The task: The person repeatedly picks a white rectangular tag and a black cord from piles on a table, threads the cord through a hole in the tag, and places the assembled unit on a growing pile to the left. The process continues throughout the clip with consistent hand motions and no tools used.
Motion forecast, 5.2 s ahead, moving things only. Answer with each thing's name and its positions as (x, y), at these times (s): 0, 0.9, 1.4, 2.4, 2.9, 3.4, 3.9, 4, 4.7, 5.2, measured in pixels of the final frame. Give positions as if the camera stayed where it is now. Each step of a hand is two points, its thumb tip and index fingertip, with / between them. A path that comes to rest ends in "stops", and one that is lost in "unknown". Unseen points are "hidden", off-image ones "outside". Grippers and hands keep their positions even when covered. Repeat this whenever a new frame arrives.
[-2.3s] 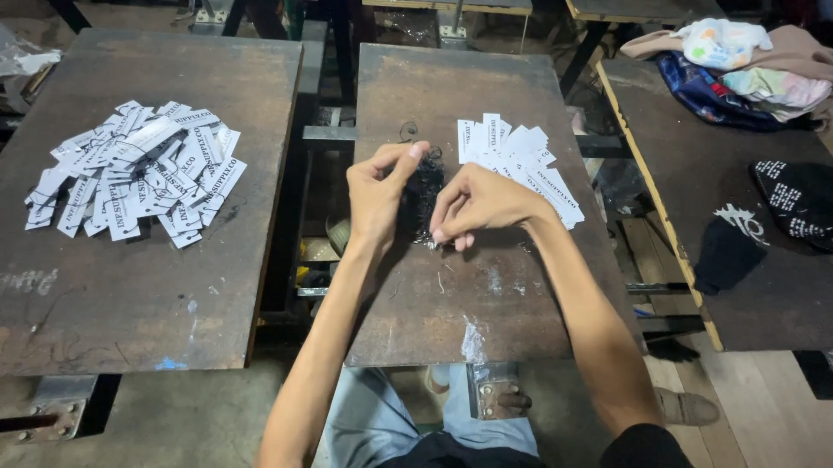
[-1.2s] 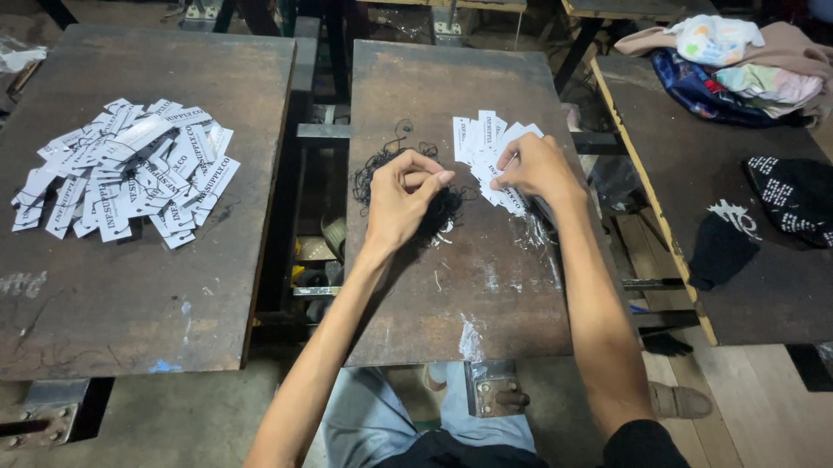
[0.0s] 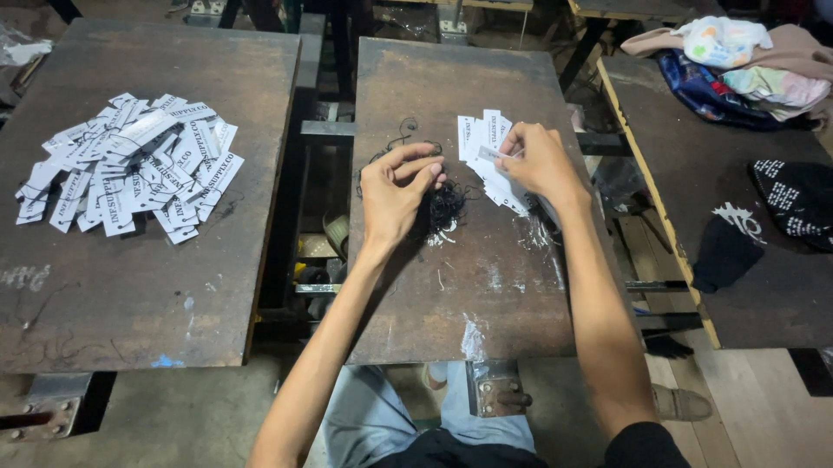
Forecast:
white printed tag: (501, 160) (465, 162) (461, 166) (451, 160) (457, 144) (485, 113) (486, 104) (485, 103) (461, 116) (450, 167)
thin black cord: (440, 169) (427, 160) (428, 163) (415, 156) (413, 145) (442, 135) (449, 135) (450, 134) (437, 138) (422, 166)
left hand: (437, 166)/(434, 147) (423, 159)/(374, 115) (431, 161)/(388, 114) (417, 157)/(417, 137) (401, 148)/(406, 139) (411, 143)/(413, 139) (439, 162)/(432, 146) (440, 164)/(434, 147) (447, 171)/(451, 164) (414, 159)/(430, 144)
right hand: (499, 169)/(500, 158) (458, 166)/(459, 145) (450, 170)/(451, 152) (460, 170)/(456, 145) (463, 147)/(465, 126) (490, 114)/(499, 104) (498, 113)/(499, 95) (498, 113)/(501, 94) (483, 121)/(482, 104) (470, 153)/(465, 140)

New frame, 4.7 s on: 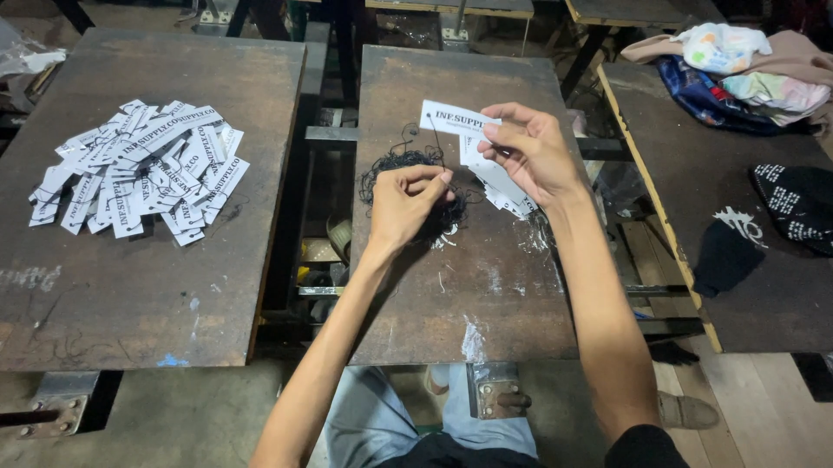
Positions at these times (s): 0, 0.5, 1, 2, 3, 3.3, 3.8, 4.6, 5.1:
white printed tag: (462, 122) (451, 173) (455, 183) (431, 136) (436, 152) (435, 180) (442, 185) (432, 138) (431, 124)
thin black cord: (439, 144) (424, 172) (418, 176) (409, 136) (415, 150) (421, 184) (436, 172) (416, 137) (420, 125)
left hand: (449, 176)/(453, 169) (416, 165)/(432, 150) (410, 155)/(421, 137) (419, 152)/(407, 141) (411, 153)/(421, 150) (410, 148)/(427, 155) (439, 177)/(438, 148) (438, 165)/(427, 144) (440, 165)/(432, 154)
right hand: (484, 127)/(483, 110) (471, 159)/(466, 146) (464, 182)/(460, 165) (446, 149)/(454, 144) (457, 148)/(464, 140) (453, 172)/(456, 160) (447, 181)/(448, 168) (448, 150)/(455, 138) (450, 138)/(461, 126)

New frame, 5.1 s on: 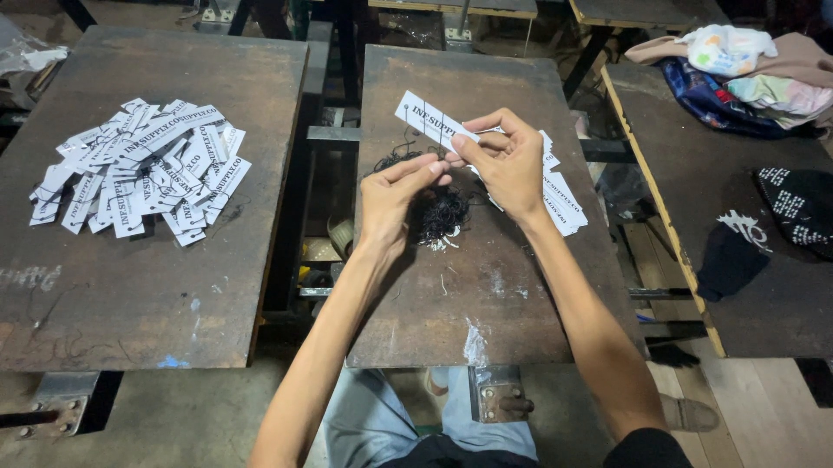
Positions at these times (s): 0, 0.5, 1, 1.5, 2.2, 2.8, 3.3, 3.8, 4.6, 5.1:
white printed tag: (435, 125) (425, 145) (427, 152) (375, 128) (176, 145) stops
thin black cord: (424, 126) (414, 145) (417, 152) (366, 129) (264, 141) (170, 153) stops
thin black cord: hidden hidden hidden hidden hidden hidden hidden (457, 196) (465, 178) (468, 184)
left hand: (444, 166)/(435, 155) (438, 162)/(429, 151) (436, 165)/(429, 157) (384, 142)/(389, 142) (158, 137)/(174, 137) (237, 95)/(255, 109) (407, 129)/(419, 145) (421, 139)/(432, 156) (456, 187)/(457, 179) (427, 168)/(430, 164)
right hand: (453, 139)/(464, 127) (445, 148)/(452, 136) (443, 157)/(449, 144) (468, 133)/(473, 125) (514, 156)/(512, 152) (509, 164)/(506, 155) (469, 195)/(469, 192) (464, 193)/(468, 194) (476, 154)/(472, 153) (483, 160)/(481, 163)

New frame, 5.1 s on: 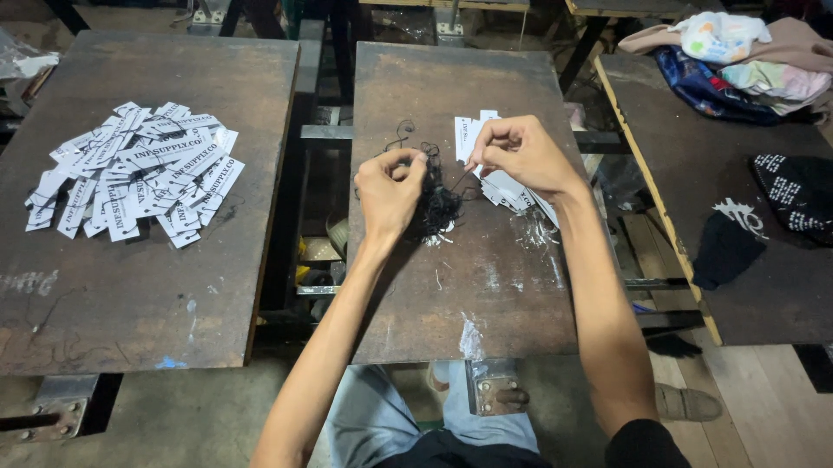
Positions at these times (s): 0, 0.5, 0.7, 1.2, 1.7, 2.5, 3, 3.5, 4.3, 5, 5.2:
thin black cord: (461, 178) (475, 154) (481, 141) (492, 139) (479, 140) (444, 159) (432, 180) (455, 165) (453, 176) (435, 162) (432, 160)
white printed tag: hidden hidden hidden hidden hidden hidden hidden hidden (505, 174) (466, 140) (462, 142)
left hand: (420, 163)/(422, 159) (437, 162)/(436, 146) (450, 179)/(454, 177) (462, 189)/(454, 199) (435, 190)/(432, 205) (446, 143)/(460, 153) (415, 142)/(414, 136) (438, 157)/(431, 143) (449, 172)/(451, 157) (427, 162)/(419, 149) (428, 161)/(424, 153)
right hand: (476, 153)/(473, 156) (499, 107)/(494, 113) (523, 90)/(518, 93) (549, 77)/(545, 79) (539, 83)/(534, 84) (464, 124)/(463, 126) (449, 201)/(449, 202) (486, 171)/(486, 160) (503, 191)/(501, 172) (473, 149)/(472, 143) (469, 150)/(468, 145)

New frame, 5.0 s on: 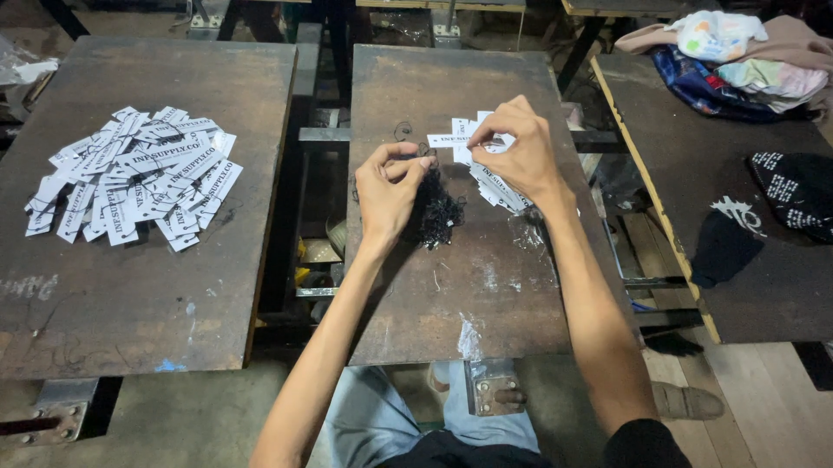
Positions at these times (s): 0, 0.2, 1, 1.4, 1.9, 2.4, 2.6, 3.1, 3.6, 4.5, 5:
thin black cord: (433, 162) (431, 161) (422, 156) (421, 156) (412, 157) (410, 158) (407, 151) (418, 137) (431, 136) (437, 130) (422, 147)
white printed tag: (465, 140) (461, 143) (452, 149) (450, 152) (444, 153) (445, 156) (447, 151) (462, 131) (471, 127) (461, 109) (437, 131)
left hand: (426, 162)/(418, 150) (427, 162)/(422, 154) (425, 158)/(426, 149) (423, 155)/(421, 152) (413, 157)/(416, 150) (408, 159)/(407, 150) (398, 150)/(396, 138) (393, 131)/(405, 129) (397, 132)/(409, 131) (442, 171)/(437, 157) (438, 175)/(438, 162)
right hand: (472, 149)/(471, 144) (468, 151)/(466, 146) (455, 157)/(458, 152) (460, 159)/(458, 158) (453, 167)/(447, 163) (448, 166)/(446, 164) (451, 162)/(450, 158) (466, 147)/(465, 134) (477, 143)/(474, 122) (465, 132)/(471, 107) (445, 146)/(451, 122)

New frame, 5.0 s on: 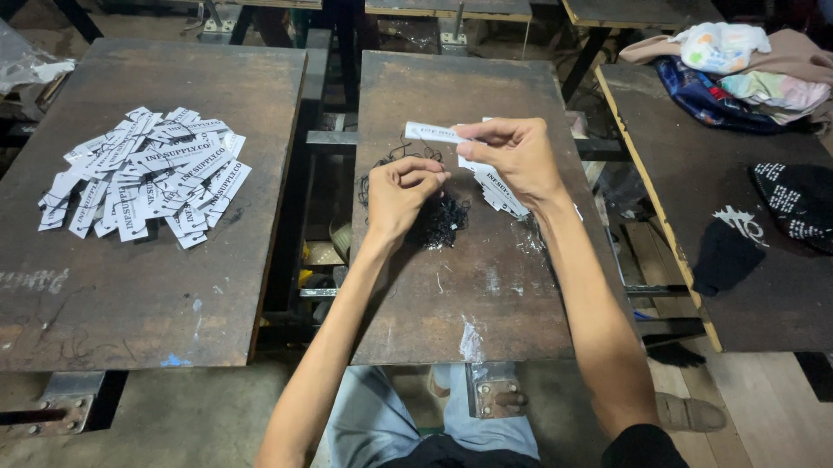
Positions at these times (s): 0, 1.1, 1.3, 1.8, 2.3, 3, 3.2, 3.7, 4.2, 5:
thin black cord: (428, 151) (425, 176) (429, 170) (435, 153) (444, 139) (451, 150) (444, 161) (442, 204) (448, 181) (438, 141)
white printed tag: (444, 135) (458, 174) (461, 165) (457, 146) (460, 128) (453, 132) (449, 153) (457, 211) (446, 178) (441, 139)
left hand: (444, 178)/(443, 165) (424, 164)/(372, 126) (427, 165)/(377, 126) (441, 168)/(404, 139) (449, 171)/(413, 150) (460, 185)/(428, 164) (459, 185)/(431, 162) (443, 183)/(408, 150) (460, 184)/(433, 152) (450, 166)/(434, 150)
right hand: (451, 150)/(458, 126) (465, 186)/(457, 169) (469, 177)/(463, 160) (469, 162)/(468, 142) (467, 148)/(471, 127) (460, 151)/(475, 140) (463, 170)/(475, 158) (469, 228)/(467, 204) (459, 193)/(458, 175) (447, 167)/(455, 137)

